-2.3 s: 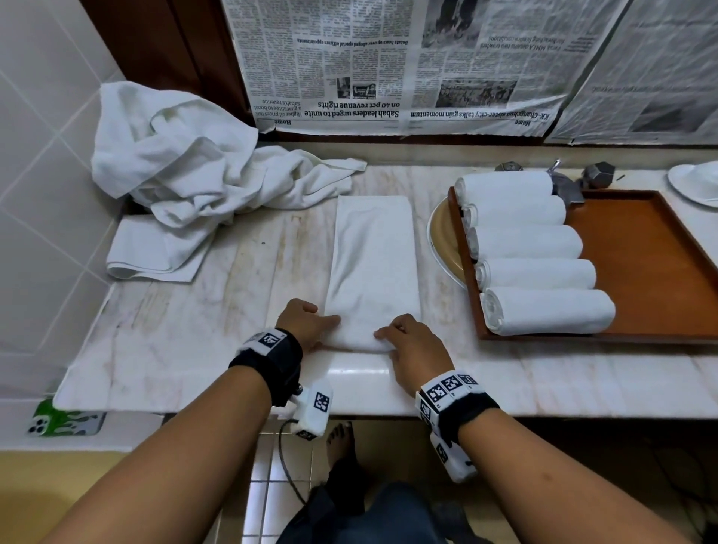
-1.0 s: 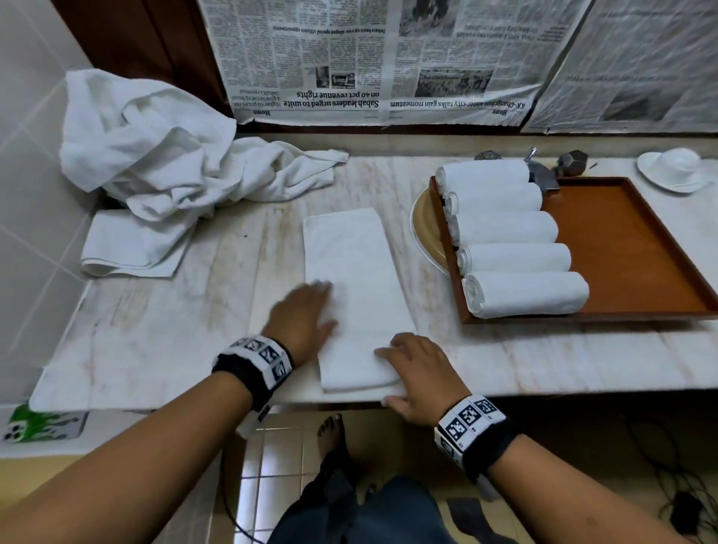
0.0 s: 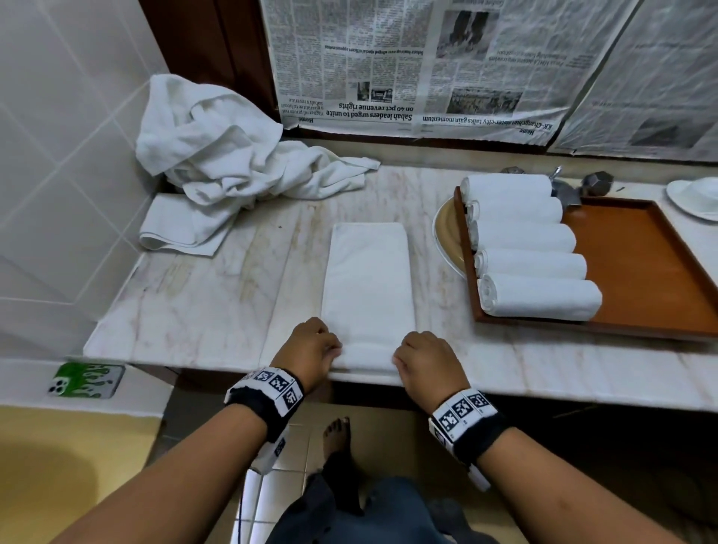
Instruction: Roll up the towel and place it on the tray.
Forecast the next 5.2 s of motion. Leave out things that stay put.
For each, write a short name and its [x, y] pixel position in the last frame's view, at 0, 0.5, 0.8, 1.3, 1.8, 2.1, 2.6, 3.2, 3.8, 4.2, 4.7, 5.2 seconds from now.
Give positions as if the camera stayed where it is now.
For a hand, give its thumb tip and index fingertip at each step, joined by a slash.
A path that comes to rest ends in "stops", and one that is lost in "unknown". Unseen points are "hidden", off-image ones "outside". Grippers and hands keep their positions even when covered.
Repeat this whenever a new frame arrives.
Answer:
white hand towel: [368, 296] [370, 301] [369, 299] [369, 303] [369, 304] [371, 307] [368, 312] [364, 314] [371, 317] [365, 316] [371, 312] [362, 295]
left hand: [337, 351]/[335, 351] [342, 354]/[337, 350] [336, 335]/[324, 333] [348, 369]/[343, 347] [340, 322]/[333, 326] [338, 328]/[330, 318] [369, 342]/[349, 340] [374, 358]/[349, 344] [364, 350]/[352, 333] [374, 332]/[353, 324] [366, 333]/[351, 312] [372, 311]/[356, 295]
right hand: [399, 374]/[401, 371] [402, 348]/[406, 344] [398, 348]/[398, 343] [393, 354]/[390, 343] [393, 359]/[399, 346] [397, 343]/[395, 337] [392, 390]/[387, 352] [384, 346]/[382, 334] [385, 342]/[384, 328] [385, 334]/[385, 310] [387, 334]/[388, 307] [379, 333]/[381, 288]

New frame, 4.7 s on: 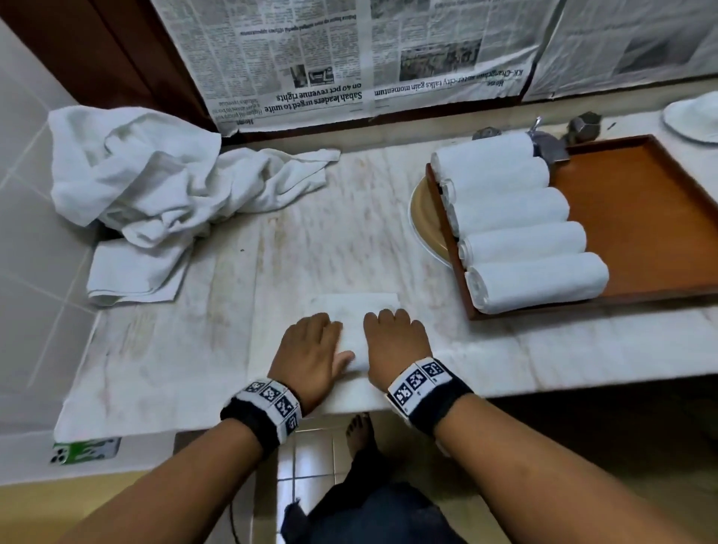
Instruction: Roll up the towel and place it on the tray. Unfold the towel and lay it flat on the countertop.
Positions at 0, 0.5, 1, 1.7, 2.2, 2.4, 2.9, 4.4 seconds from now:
white hand towel: [353, 334] [342, 318] [330, 267] [666, 114] [639, 140] [627, 147] [628, 150] [615, 149]
left hand: [352, 359]/[334, 335] [354, 334]/[336, 314] [335, 250]/[340, 287] [708, 74]/[665, 71] [619, 128]/[574, 136] [605, 138]/[579, 133] [615, 166]/[599, 129] [521, 103]/[510, 107]
right hand: [376, 354]/[371, 322] [367, 355]/[360, 303] [340, 296]/[353, 276] [685, 175]/[640, 114] [683, 133]/[660, 126] [663, 135]/[634, 137] [658, 128]/[643, 135] [641, 77]/[614, 87]

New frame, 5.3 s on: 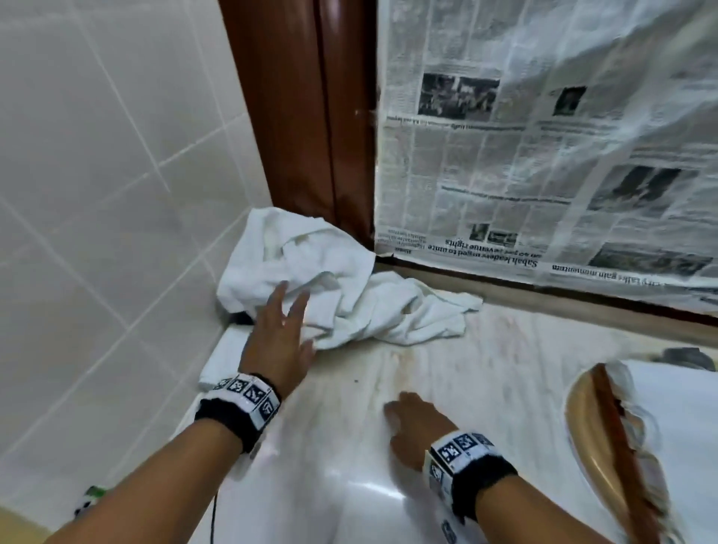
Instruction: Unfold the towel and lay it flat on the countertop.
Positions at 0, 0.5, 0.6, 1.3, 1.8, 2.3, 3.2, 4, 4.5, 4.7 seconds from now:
white hand towel: [297, 264] [369, 284] [368, 281] [477, 481] [470, 540] outside outside outside [416, 538] [436, 511]
left hand: [304, 343]/[301, 292] [363, 221]/[355, 236] [372, 214]/[358, 215] [425, 480]/[422, 427] outside outside outside outside [297, 426]/[301, 455] [319, 395]/[334, 395]
right hand: [392, 433]/[383, 400] [333, 285]/[362, 229] [354, 268]/[350, 257] [493, 434]/[507, 415] outside/[490, 505] outside outside outside outside [714, 499]/[700, 506]

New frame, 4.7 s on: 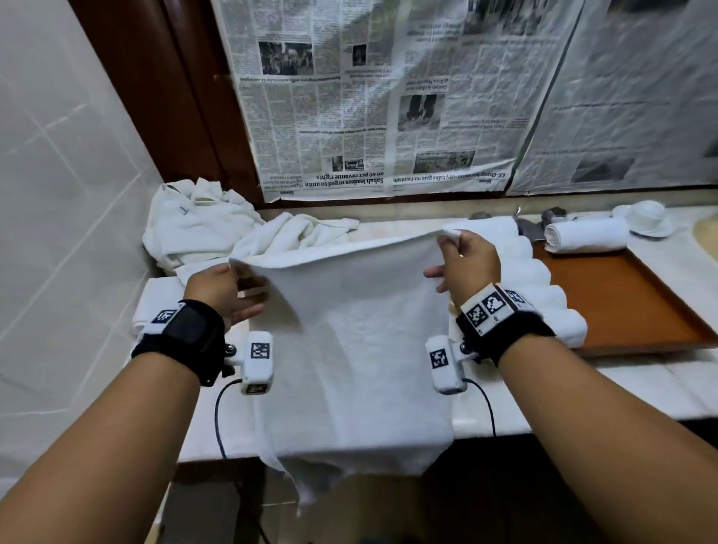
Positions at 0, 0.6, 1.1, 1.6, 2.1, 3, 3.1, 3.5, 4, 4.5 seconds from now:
white hand towel: [353, 359] [359, 338] [351, 342] [346, 337] [343, 346] [357, 353] [358, 353] [356, 360] [356, 355] [350, 352]
left hand: [238, 265]/[250, 265] [266, 259]/[275, 254] [335, 314]/[309, 291] [338, 317]/[317, 279] [333, 319]/[325, 287] [326, 417]/[308, 387] [326, 418]/[308, 388] [330, 442]/[278, 411] [312, 420]/[282, 381] [342, 376]/[322, 338]
right hand: [443, 234]/[437, 237] [428, 232]/[420, 233] [360, 314]/[374, 267] [355, 313]/[370, 280] [366, 372]/[378, 324] [369, 420]/[370, 377] [374, 425]/[373, 379] [385, 430]/[382, 378] [384, 430]/[382, 377] [364, 360]/[375, 321]

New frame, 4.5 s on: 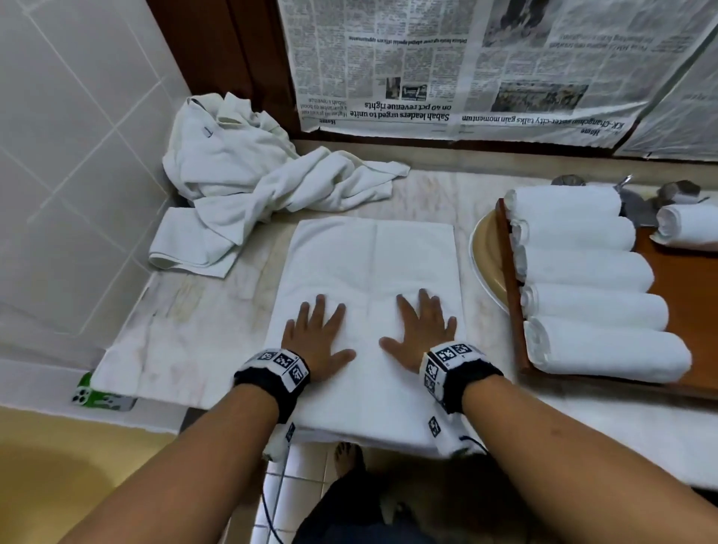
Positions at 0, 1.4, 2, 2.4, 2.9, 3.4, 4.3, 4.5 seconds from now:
white hand towel: [368, 325] [366, 294] [369, 293] [366, 298] [359, 300] [361, 306] [365, 312] [363, 316]
left hand: [353, 350]/[340, 303] [352, 260]/[343, 219] [333, 240]/[319, 214] [326, 258]/[318, 230] [342, 270]/[340, 247] [350, 300]/[356, 272] [319, 315]/[323, 279] [332, 324]/[323, 275]
right hand: [381, 338]/[403, 295] [380, 265]/[408, 228] [399, 249]/[422, 219] [394, 267]/[413, 236] [381, 285]/[393, 251] [366, 304]/[377, 268] [412, 329]/[428, 286] [375, 336]/[388, 291]

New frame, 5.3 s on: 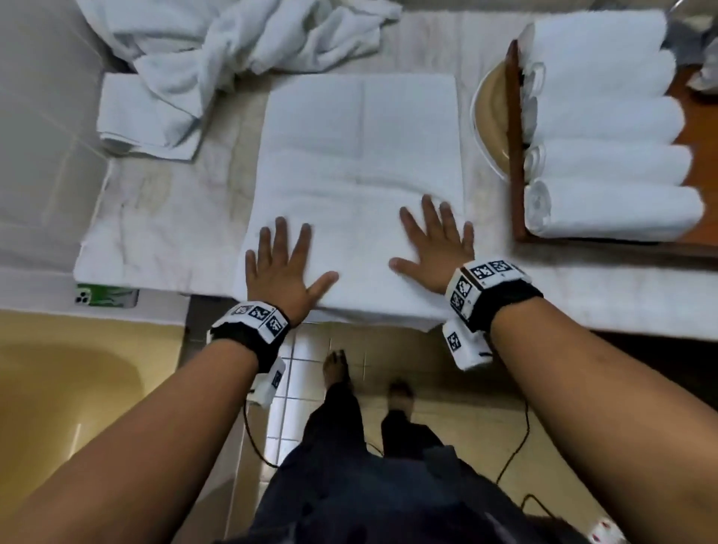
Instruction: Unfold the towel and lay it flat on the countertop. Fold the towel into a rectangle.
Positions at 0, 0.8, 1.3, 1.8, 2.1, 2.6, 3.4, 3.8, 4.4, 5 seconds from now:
white hand towel: [359, 200] [345, 215] [343, 210] [345, 213] [352, 203] [357, 197] [349, 193] [357, 188] [345, 198] [342, 214]
left hand: [335, 274]/[306, 227] [280, 267]/[263, 228] [297, 261]/[287, 217] [320, 250]/[311, 204] [323, 228]/[310, 180] [319, 168]/[305, 125] [348, 128]/[343, 94] [302, 123]/[288, 85] [305, 180]/[307, 140] [299, 257]/[301, 210]
right hand: [392, 262]/[407, 212] [400, 277]/[418, 244] [390, 272]/[413, 237] [368, 252]/[393, 217] [385, 223]/[409, 191] [391, 179]/[421, 146] [357, 127]/[375, 92] [394, 135]/[416, 100] [369, 189]/[395, 150] [341, 267]/[365, 221]

